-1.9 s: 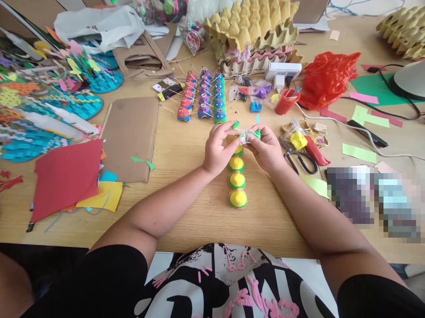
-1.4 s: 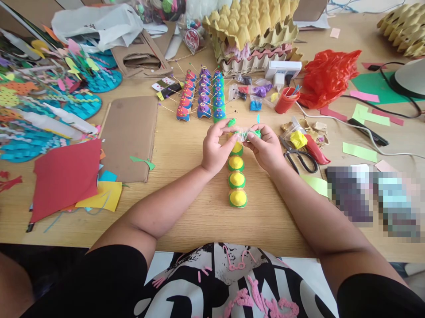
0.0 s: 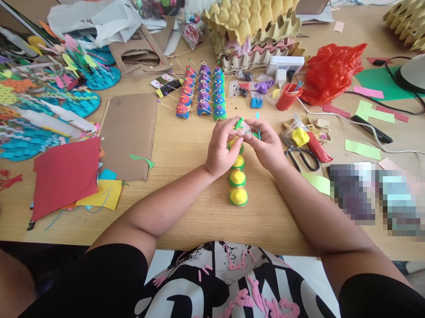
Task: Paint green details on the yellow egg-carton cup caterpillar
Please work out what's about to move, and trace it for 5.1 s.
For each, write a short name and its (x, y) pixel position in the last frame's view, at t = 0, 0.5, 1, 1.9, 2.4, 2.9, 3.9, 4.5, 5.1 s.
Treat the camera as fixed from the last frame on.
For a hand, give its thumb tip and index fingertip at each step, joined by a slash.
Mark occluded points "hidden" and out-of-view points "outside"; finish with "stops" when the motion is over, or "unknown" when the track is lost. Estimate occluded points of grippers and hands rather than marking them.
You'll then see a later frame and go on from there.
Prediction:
small piece of green clay: (239, 123) (231, 118) (226, 114) (227, 115) stops
clear bag of green clay: (250, 132) (251, 131) (252, 132) (251, 136) (252, 138) (250, 140) (251, 142) stops
blue plastic sculpting tool: (258, 121) (261, 119) (263, 120) (269, 119) (270, 118) (265, 119) (271, 117) (259, 122) (259, 121)
left hand: (242, 141)/(238, 117) (241, 138)/(230, 112) (241, 137)/(224, 110) (237, 135)/(221, 111) (237, 136)/(221, 110) (237, 134)/(224, 110) (238, 136)/(221, 110) (239, 137)/(223, 110) (238, 136)/(224, 112)
right hand: (244, 135)/(246, 125) (246, 132)/(248, 127) (247, 131)/(249, 131) (252, 129)/(251, 131) (254, 127)/(254, 129) (247, 131)/(250, 133) (252, 128)/(253, 133) (242, 134)/(245, 137) (243, 133)/(246, 135)

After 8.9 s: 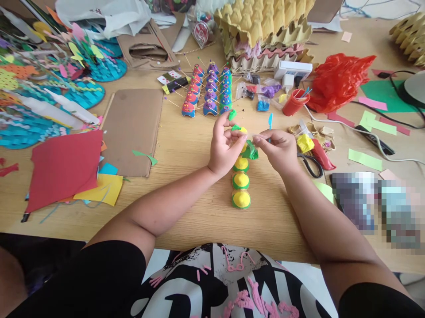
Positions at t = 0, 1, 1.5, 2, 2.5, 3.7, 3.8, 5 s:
small piece of green clay: (232, 116) (230, 114) (232, 115) (236, 118) (236, 118) hidden hidden (251, 144)
clear bag of green clay: (250, 149) (250, 148) (253, 148) (256, 147) (251, 133) (253, 142) (252, 142) (269, 117)
blue plastic sculpting tool: (270, 125) (270, 123) (271, 123) (272, 124) (287, 120) (269, 125) (268, 125) (258, 134)
left hand: (245, 137)/(227, 110) (245, 138)/(226, 108) (247, 138)/(228, 110) (238, 132)/(236, 113) (226, 123)/(237, 113) (238, 131)/(252, 145) (236, 130)/(253, 146) (250, 146)/(240, 115)
right hand: (253, 138)/(255, 143) (254, 137)/(258, 139) (254, 138)/(258, 140) (252, 133)/(258, 135) (252, 135)/(263, 119) (242, 147)/(245, 136) (242, 147)/(243, 136) (254, 134)/(239, 141)

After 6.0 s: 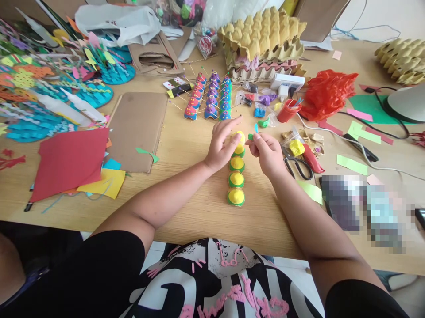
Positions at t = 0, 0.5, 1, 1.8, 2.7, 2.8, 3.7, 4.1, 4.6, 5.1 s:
small piece of green clay: (250, 138) (245, 138) (240, 137) (247, 142) (246, 138) (245, 139) (246, 138) (247, 140) (247, 138) (240, 134)
blue plastic sculpting tool: (256, 131) (261, 132) (263, 131) (266, 132) (265, 129) (264, 131) (265, 131) (263, 131) (266, 130) (254, 124)
left hand: (240, 137)/(244, 119) (249, 141)/(246, 138) (239, 128)/(237, 143) (246, 137)/(242, 143) (241, 132)/(240, 140) (240, 131)/(239, 140) (250, 139)/(251, 139) (250, 140)/(247, 142) (248, 138)/(249, 137) (240, 133)/(241, 134)
right hand: (254, 131)/(250, 149) (261, 132)/(249, 148) (261, 133)/(247, 145) (242, 144)/(241, 139) (243, 141)/(244, 137) (244, 141)/(244, 138) (250, 140)/(246, 146) (250, 140)/(247, 148) (250, 139)/(248, 144) (243, 130)/(244, 139)

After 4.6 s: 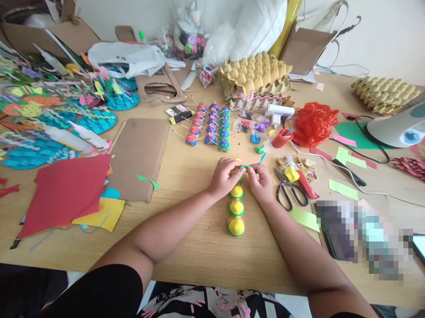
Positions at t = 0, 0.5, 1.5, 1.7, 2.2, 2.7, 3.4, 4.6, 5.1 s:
small piece of green clay: (244, 167) (238, 162) (239, 157) (240, 159) (242, 158) (240, 158) (241, 160) (236, 161) (236, 163)
blue plastic sculpting tool: (262, 160) (251, 154) (255, 149) (254, 150) (254, 150) (251, 151) stops
left hand: (245, 169)/(246, 166) (238, 162)/(239, 162) (240, 160)/(240, 155) (241, 159)/(241, 158) (240, 160)/(242, 156) (239, 157)/(240, 159) (241, 160)/(241, 160) stops
right hand: (247, 168)/(246, 172) (241, 160)/(242, 167) (244, 156)/(243, 162) (243, 157)/(241, 161) (243, 156)/(241, 159) (243, 156)/(242, 165) (246, 155)/(245, 169) (241, 158)/(240, 165) (241, 158)/(241, 168)

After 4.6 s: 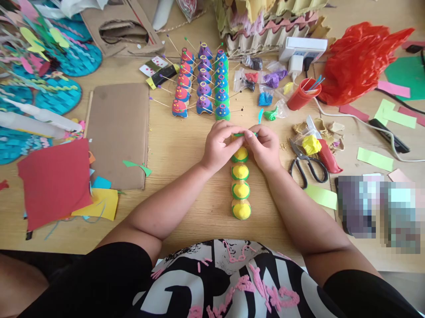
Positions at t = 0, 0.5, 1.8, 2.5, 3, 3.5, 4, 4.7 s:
blue plastic sculpting tool: (260, 120) (257, 121) (269, 117) (268, 111) (261, 118) stops
right hand: (245, 131)/(245, 139) (246, 131)/(247, 144) (268, 116)/(256, 134) (257, 119)/(253, 113) (243, 132)/(242, 138) (252, 126)/(248, 139) stops

